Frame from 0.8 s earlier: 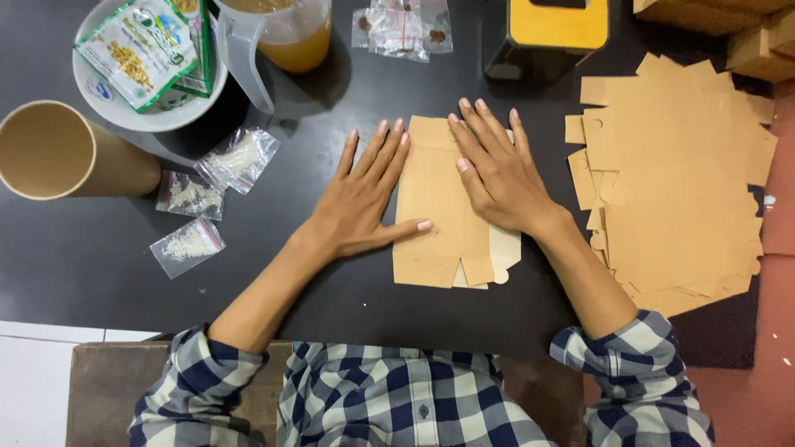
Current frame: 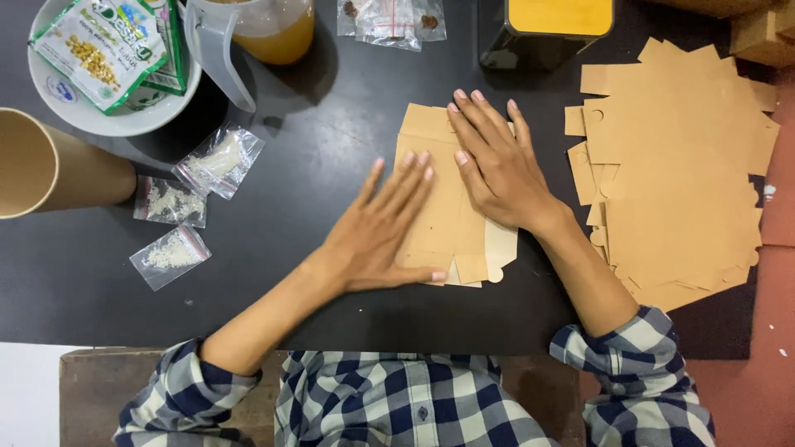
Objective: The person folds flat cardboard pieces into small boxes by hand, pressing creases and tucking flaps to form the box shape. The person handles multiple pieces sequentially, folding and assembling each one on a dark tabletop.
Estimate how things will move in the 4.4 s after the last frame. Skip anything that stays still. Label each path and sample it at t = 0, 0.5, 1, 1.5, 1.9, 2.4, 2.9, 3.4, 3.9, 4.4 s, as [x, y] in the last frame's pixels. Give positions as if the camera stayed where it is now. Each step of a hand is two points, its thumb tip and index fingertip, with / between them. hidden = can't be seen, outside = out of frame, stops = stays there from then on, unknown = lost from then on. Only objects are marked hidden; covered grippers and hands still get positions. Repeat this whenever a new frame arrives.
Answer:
flat die-cut cardboard box blank: [447, 196] [448, 197] [459, 210] [466, 223] [420, 211] [402, 198] [402, 198] [402, 198] [397, 185] [396, 186]
left hand: [446, 282]/[435, 175] [439, 269]/[421, 153] [443, 300]/[458, 232] [434, 262]/[437, 254] [311, 195]/[333, 190] [272, 249]/[263, 279] [364, 247]/[392, 229] [400, 176]/[394, 232] [444, 281]/[457, 169] [445, 295]/[463, 167]
right hand: [457, 154]/[447, 110] [458, 155]/[449, 111] [519, 131]/[493, 123] [552, 132]/[541, 126] [538, 132]/[510, 136] [536, 128]/[512, 131] [536, 127]/[512, 128] [565, 120]/[537, 119] [554, 99]/[523, 133] [529, 127]/[524, 138]

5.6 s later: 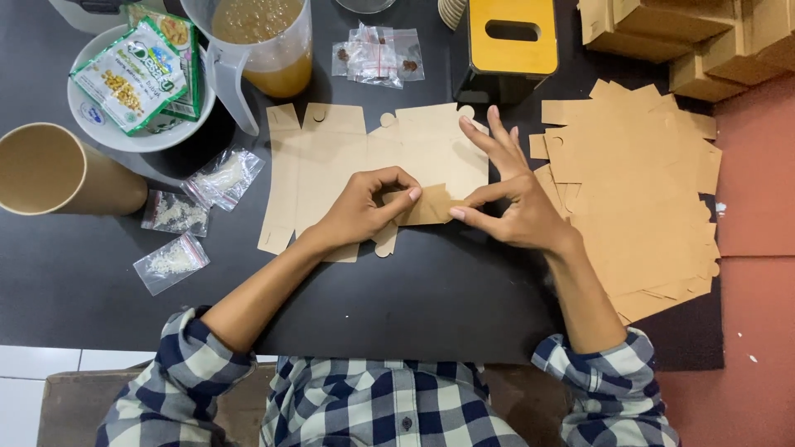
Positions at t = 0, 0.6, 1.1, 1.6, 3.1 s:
left hand: [418, 194]/[425, 198] [425, 198]/[430, 203] [425, 200]/[429, 201] [432, 205]/[437, 205] [431, 230]/[434, 222]
right hand: [449, 211]/[456, 214] [436, 211]/[442, 208] [437, 216]/[442, 209] [432, 221]/[445, 222] [469, 157]/[454, 160]

